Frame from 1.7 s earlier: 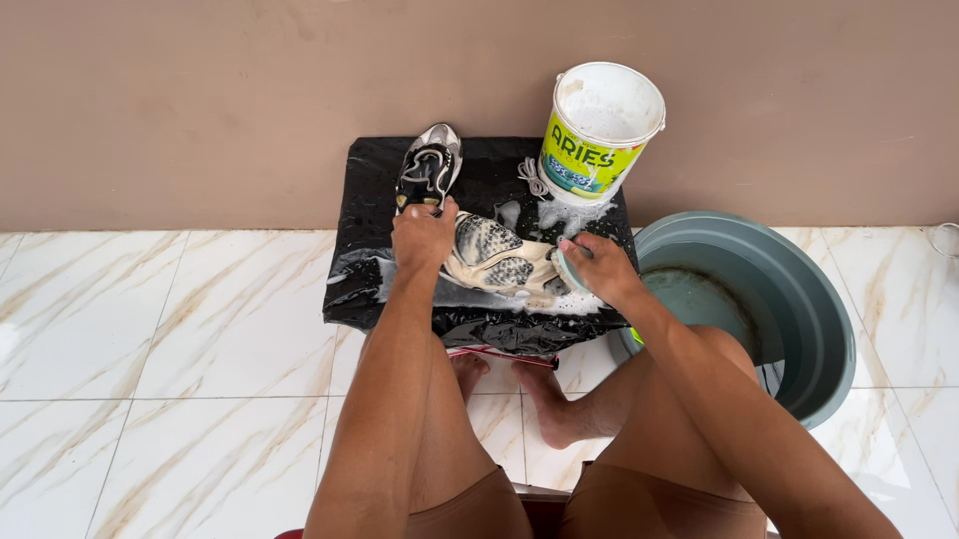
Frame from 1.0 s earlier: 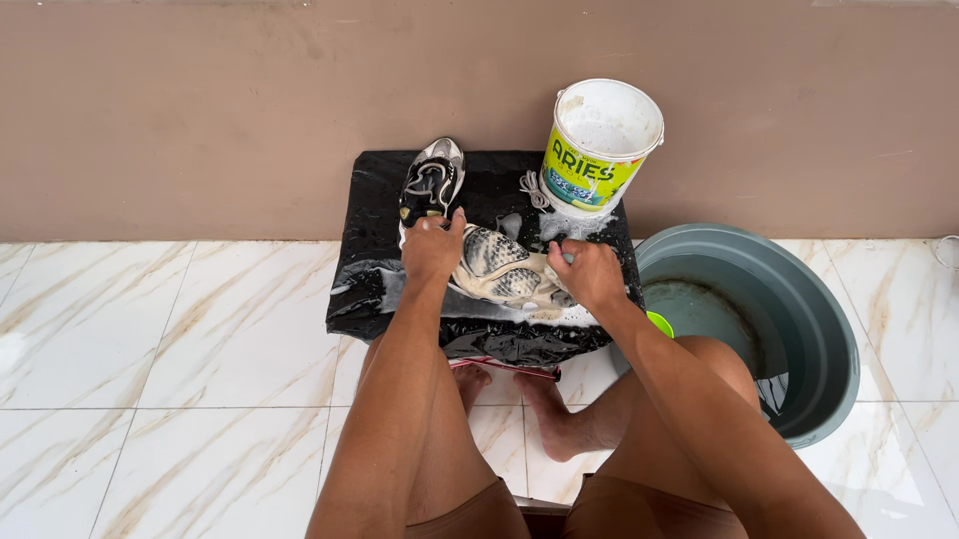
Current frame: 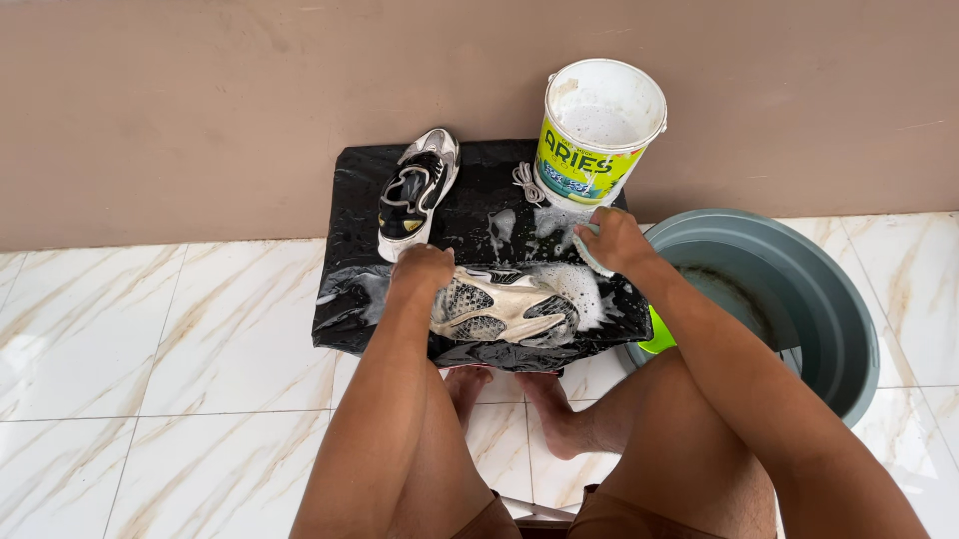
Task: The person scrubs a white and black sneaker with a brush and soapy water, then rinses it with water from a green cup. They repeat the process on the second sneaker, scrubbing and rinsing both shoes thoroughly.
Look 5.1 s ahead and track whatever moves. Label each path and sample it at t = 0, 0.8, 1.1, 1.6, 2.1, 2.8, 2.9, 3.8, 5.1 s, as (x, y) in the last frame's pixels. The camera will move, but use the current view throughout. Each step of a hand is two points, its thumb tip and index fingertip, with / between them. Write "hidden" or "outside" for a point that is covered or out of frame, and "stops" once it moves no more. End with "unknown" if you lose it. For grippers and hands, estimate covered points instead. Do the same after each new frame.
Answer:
white and black sneaker: (499, 308) (476, 300) (476, 300) (476, 300) (486, 302) (486, 289) (494, 288) (549, 273) (541, 252)
green plastic cup: (656, 332) (656, 332) (641, 334) (705, 340) (693, 293) (607, 245) (601, 241) (585, 172) (578, 146)
left hand: (448, 245)/(423, 261) (619, 302)/(612, 293) (607, 314)/(605, 300) (611, 315)/(607, 299) (561, 306)/(565, 276) (528, 330)/(532, 258) (536, 326)/(540, 248) (559, 251)/(539, 191) (551, 219)/(533, 164)
right hand: (577, 226)/(594, 229) (679, 334)/(690, 363) (654, 340)/(645, 346) (712, 357)/(722, 333) (705, 313)/(694, 298) (626, 267)/(619, 247) (620, 257)/(613, 235) (618, 180)/(605, 156) (607, 153)/(610, 111)

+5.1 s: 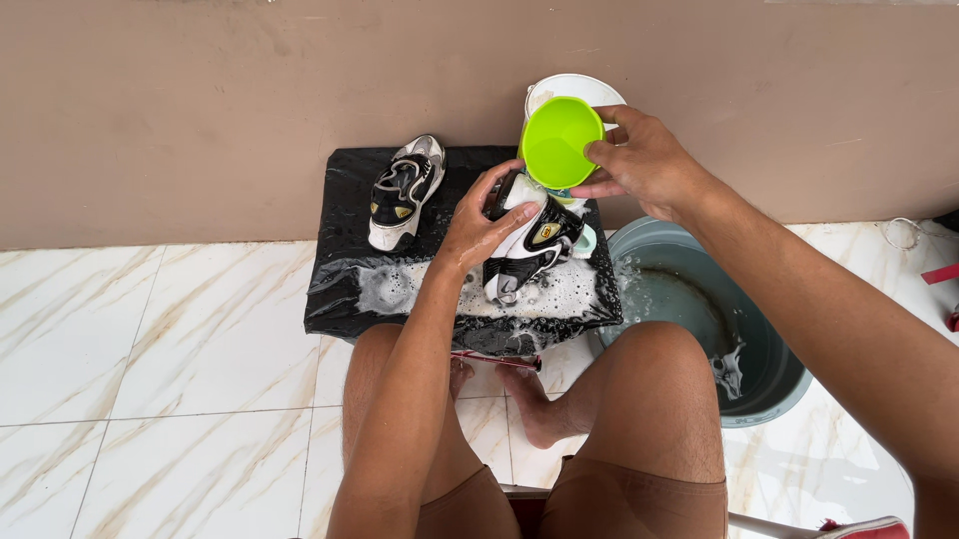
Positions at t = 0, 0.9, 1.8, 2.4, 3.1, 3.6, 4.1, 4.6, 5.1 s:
white and black sneaker: (527, 240) (537, 221) (484, 291) (484, 291) (484, 291) (484, 291) (507, 293) (508, 283) (516, 281)
green plastic cup: (562, 142) (554, 150) (701, 343) (670, 361) (681, 333) (705, 260) (596, 237) (536, 240) (575, 230)
left hand: (537, 206)/(522, 160) (555, 238)/(508, 148) (578, 329)/(602, 272) (610, 327)/(611, 309) (624, 322)/(619, 316) (648, 306)/(644, 287) (493, 319)/(530, 259) (513, 324)/(521, 261) (513, 318)/(514, 245)
right hand: (586, 149)/(588, 115) (565, 180)/(571, 111) (702, 355)/(718, 333) (682, 376)/(696, 357) (695, 347)/(692, 334) (721, 279)/(706, 261) (617, 251)/(603, 233) (553, 250)/(548, 227) (593, 240)/(590, 211)

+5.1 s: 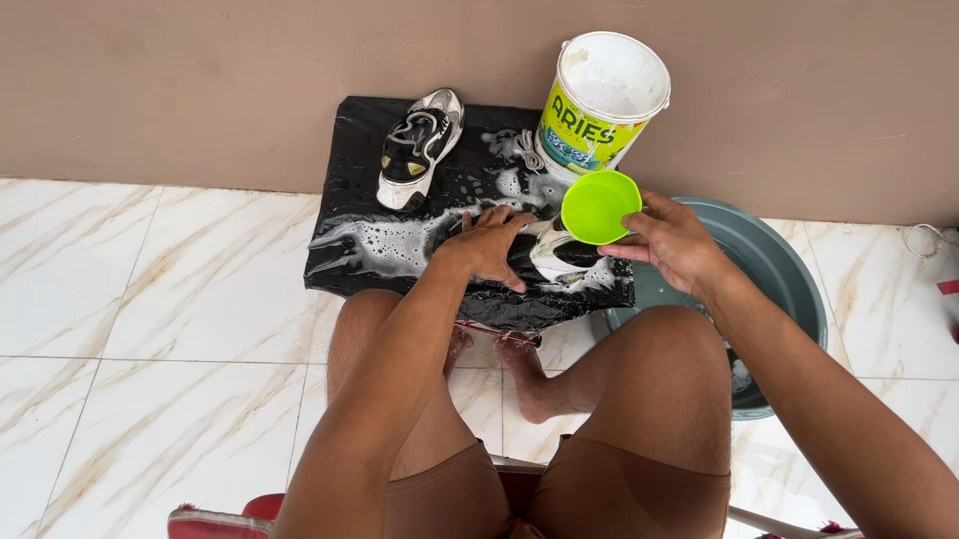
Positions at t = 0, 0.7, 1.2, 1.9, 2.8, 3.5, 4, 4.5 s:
white and black sneaker: (532, 255) (549, 265) (537, 243) (538, 277) (507, 243) (508, 245) (508, 245) (497, 249)
green plastic cup: (601, 207) (653, 175) (666, 191) (552, 206) (735, 325) (640, 369) (680, 334) (695, 235)
left hand: (525, 292)/(532, 218) (564, 237)/(548, 234) (544, 208)/(529, 234) (534, 222)/(548, 226) (624, 257)/(637, 247) (625, 312)/(636, 306) (620, 306)/(635, 306) (580, 259)/(605, 224)
right hand: (620, 218)/(619, 188) (678, 188)/(676, 152) (695, 203)/(694, 157) (571, 227)/(572, 162) (742, 328)/(759, 309) (655, 376)/(664, 359) (701, 346)/(694, 325) (715, 258)/(698, 235)

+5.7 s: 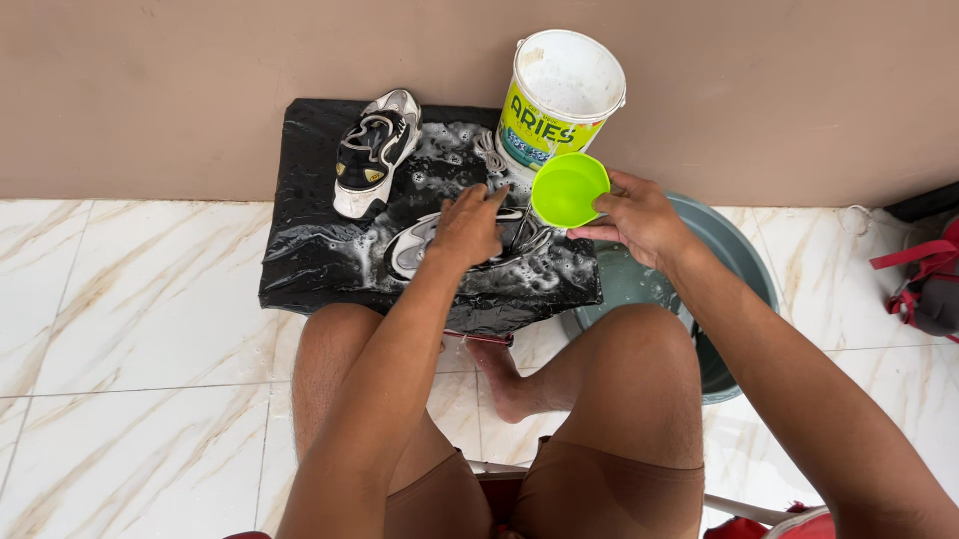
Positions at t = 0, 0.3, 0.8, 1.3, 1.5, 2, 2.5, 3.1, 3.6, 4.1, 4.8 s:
white and black sneaker: (468, 243) (468, 246) (473, 249) (466, 250) (471, 252) (518, 233) (516, 230) (519, 217) (509, 218) (526, 203) (497, 245)
green plastic cup: (569, 190) (549, 184) (520, 167) (557, 189) (574, 193) (597, 143) (603, 138) (591, 130) (551, 142) (602, 129) (700, 317)
left hand: (501, 234)/(507, 190) (492, 247)/(465, 203) (484, 235)/(484, 226) (528, 294)/(532, 223) (529, 275)/(524, 229) (534, 228)/(526, 179) (531, 218)/(516, 157) (518, 193)/(504, 153) (499, 199)/(508, 142) (539, 223)/(540, 140) (635, 289)/(637, 276)
right hand: (589, 199)/(591, 166) (571, 194)/(573, 159) (544, 178)/(544, 139) (582, 197)/(582, 159) (599, 202)/(598, 163) (626, 155)/(626, 105) (628, 150)/(632, 98) (605, 149)/(622, 76) (559, 175)/(577, 92) (605, 162)/(643, 80) (701, 318)/(721, 296)

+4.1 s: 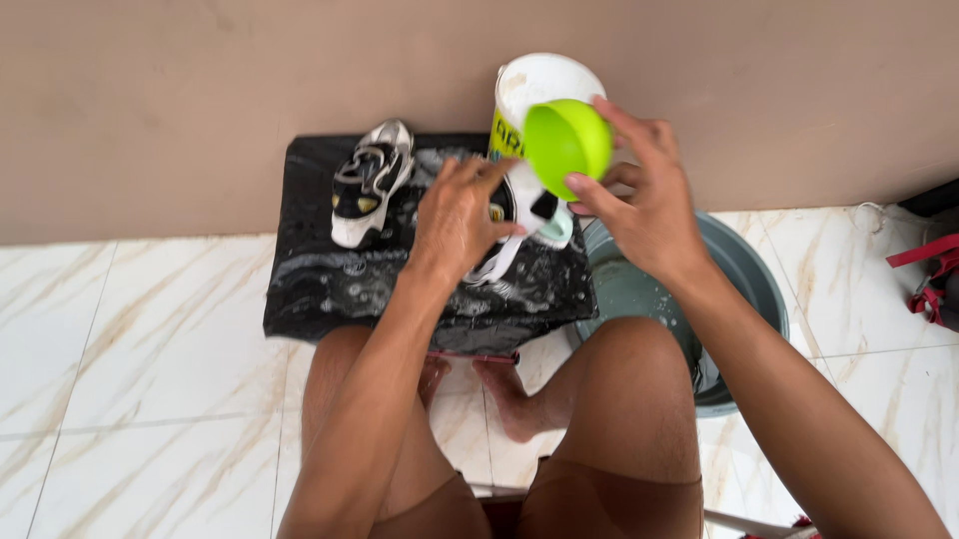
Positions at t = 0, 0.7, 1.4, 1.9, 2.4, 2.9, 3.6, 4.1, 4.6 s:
white and black sneaker: (509, 222) (489, 263) (489, 263) (489, 263) (492, 263) (499, 264) (495, 291) (509, 291) (510, 296)
green plastic cup: (566, 148) (691, 328) (623, 373) (677, 309) (618, 222) (581, 218) (574, 220) (530, 219) (575, 219)
left hand: (523, 239)/(516, 161) (632, 298)/(633, 286) (607, 293)/(603, 293) (636, 291)/(639, 293) (492, 304)/(497, 227) (490, 286)/(485, 228) (490, 310)/(489, 261) (509, 299)/(486, 281) (537, 314)/(511, 255)
right hand: (572, 178)/(600, 100) (700, 324)/(720, 301) (646, 371)/(651, 361) (703, 323)/(698, 303) (639, 244)/(628, 228) (597, 239)/(595, 214) (594, 242)/(592, 205) (547, 239)/(548, 198) (584, 237)/(593, 196)

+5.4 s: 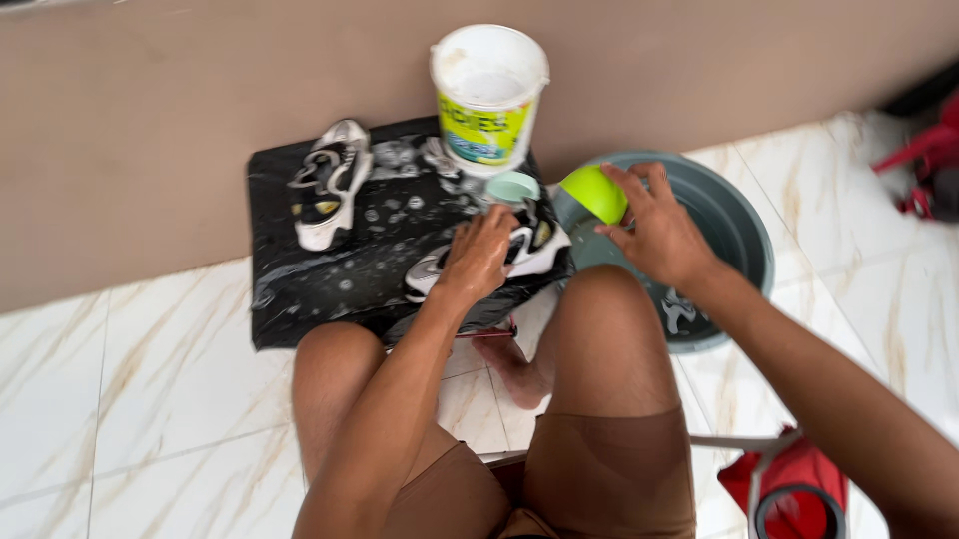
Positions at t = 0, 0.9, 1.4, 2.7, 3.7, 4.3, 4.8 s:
white and black sneaker: (491, 255) (448, 270) (459, 265) (438, 233) (421, 198) (398, 241) (392, 267)
mint green scrub brush: (512, 189) (512, 189) (512, 189) (481, 182) (463, 92) (433, 209) (446, 239)
green plastic cup: (593, 195) (649, 309) (594, 269) stops
left hand: (519, 268)/(515, 228) (555, 232)/(549, 229) (536, 230)/(498, 195) (396, 142)/(410, 150) (394, 126)/(407, 116) (397, 271)/(357, 189) (387, 298)/(353, 225)
right hand: (604, 227)/(611, 167) (641, 305)/(659, 307) (679, 289)/(681, 288) (475, 169)/(476, 159) (455, 88)/(470, 94) (442, 216)/(442, 224) (442, 263)/(462, 274)

